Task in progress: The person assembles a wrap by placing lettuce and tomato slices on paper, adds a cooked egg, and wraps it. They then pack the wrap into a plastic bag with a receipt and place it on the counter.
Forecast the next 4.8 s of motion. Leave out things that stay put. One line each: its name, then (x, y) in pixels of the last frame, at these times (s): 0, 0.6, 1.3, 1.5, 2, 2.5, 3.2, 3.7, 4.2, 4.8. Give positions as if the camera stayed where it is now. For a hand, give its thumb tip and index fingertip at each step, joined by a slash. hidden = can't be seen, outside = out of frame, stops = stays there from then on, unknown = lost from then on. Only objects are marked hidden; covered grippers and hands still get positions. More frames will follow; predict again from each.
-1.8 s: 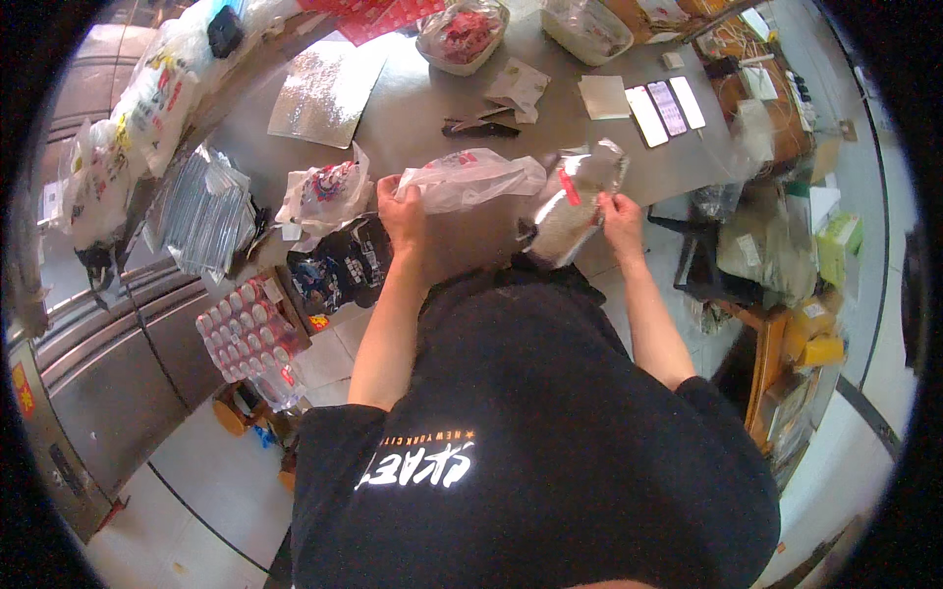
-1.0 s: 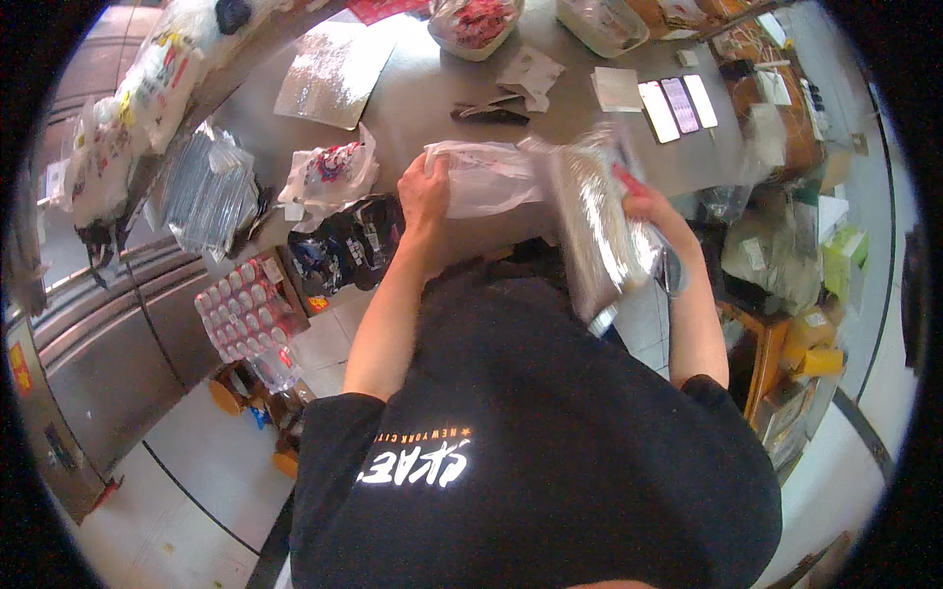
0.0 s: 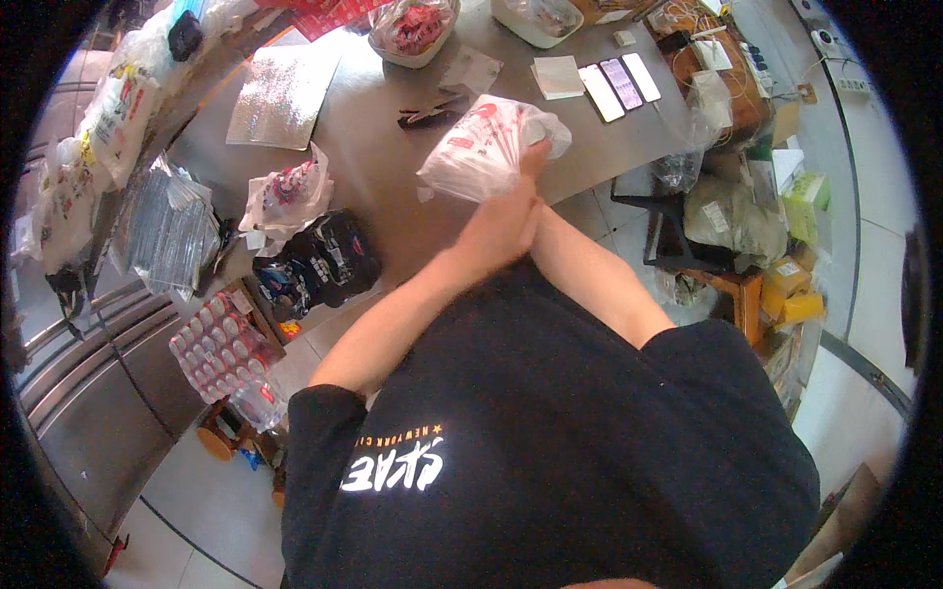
white plastic bag with red print: (483, 150) (476, 188) (461, 198) (466, 197) (465, 208) (467, 198) (452, 205) (455, 201) (443, 200) (444, 201)
printed paper receipt: hidden hidden outside outside (462, 173) (431, 164) (423, 159) (414, 167) (428, 177) (422, 184)
black stapler: (429, 116) (429, 116) (429, 116) (429, 116) (429, 116) (427, 121) (481, 213) (472, 200) (525, 130) (527, 135)
left hand: (530, 206)/(519, 194) (460, 222)/(463, 213) (447, 227)/(416, 203) (455, 221)/(441, 215) (427, 188)/(444, 194) (437, 187)/(449, 196) (434, 184)/(446, 202) (427, 183)/(441, 207) (397, 220)/(371, 225) (401, 234)/(414, 228)
right hand: (515, 133)/(514, 132) (537, 168)/(551, 162) unknown

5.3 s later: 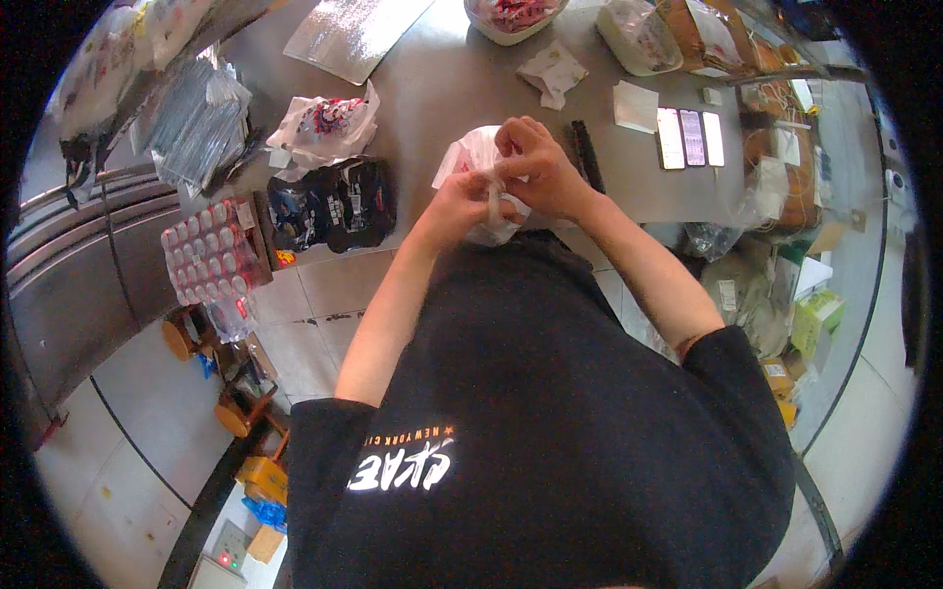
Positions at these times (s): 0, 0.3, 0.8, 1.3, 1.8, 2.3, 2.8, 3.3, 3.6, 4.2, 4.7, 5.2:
white plastic bag with red print: (479, 180) (497, 181) (488, 173) (489, 162) (490, 138) (492, 173) (497, 160) (499, 164) (498, 174) (493, 163) (476, 156) outside
printed paper receipt: (448, 162) (517, 141) (519, 147) (513, 141) (487, 116) (486, 124) (486, 131) (485, 133) (486, 132) (487, 131) (476, 123) hidden
small red packet: hidden hidden hidden hidden hidden hidden hidden (510, 69) (495, 157) (496, 159) (505, 133) hidden
left hand: (506, 206)/(515, 194) (467, 171)/(473, 173) (448, 167)/(447, 177) (445, 167)/(450, 173) (507, 160)/(513, 150) (471, 158)/(477, 166) (505, 159)/(499, 155) (487, 154)/(489, 155) (482, 151)/(483, 151) (490, 162)/(486, 159) (493, 161)/(483, 157) (423, 323)/(423, 326)
right hand: (502, 184)/(493, 180) (529, 164)/(539, 171) (518, 175)/(521, 183) (527, 168)/(526, 176) (521, 149)/(509, 145) (519, 150)/(521, 159) (512, 79)/(514, 84) (521, 71)/(524, 70) (492, 156)/(493, 137) (504, 153)/(502, 148) (504, 127)/(506, 128) outside

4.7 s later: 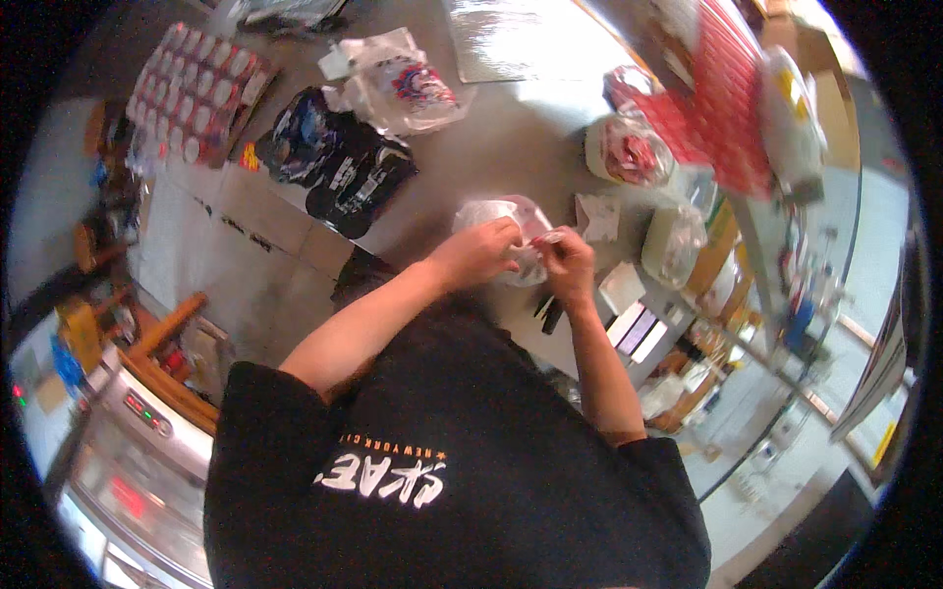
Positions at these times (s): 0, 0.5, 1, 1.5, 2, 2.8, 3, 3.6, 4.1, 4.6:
white plastic bag with red print: (502, 236) outside outside hidden hidden hidden hidden hidden hidden hidden
left hand: (514, 254)/(509, 245) (326, 315)/(324, 316) (323, 345)/(322, 345) (311, 258)/(311, 252) (424, 311)/(423, 303) (496, 521)/(493, 511) (491, 547)/(486, 542) (519, 521)/(514, 515) (438, 543)/(438, 538) (390, 550)/(392, 546)
right hand: (543, 234)/(543, 236) outside (597, 26)/(600, 23) (442, 351)/(439, 349) (459, 452)/(459, 446) (396, 499)/(394, 493) (390, 500)/(388, 493) (386, 552)/(385, 548) (374, 553)/(373, 551) (255, 577)/(253, 574)

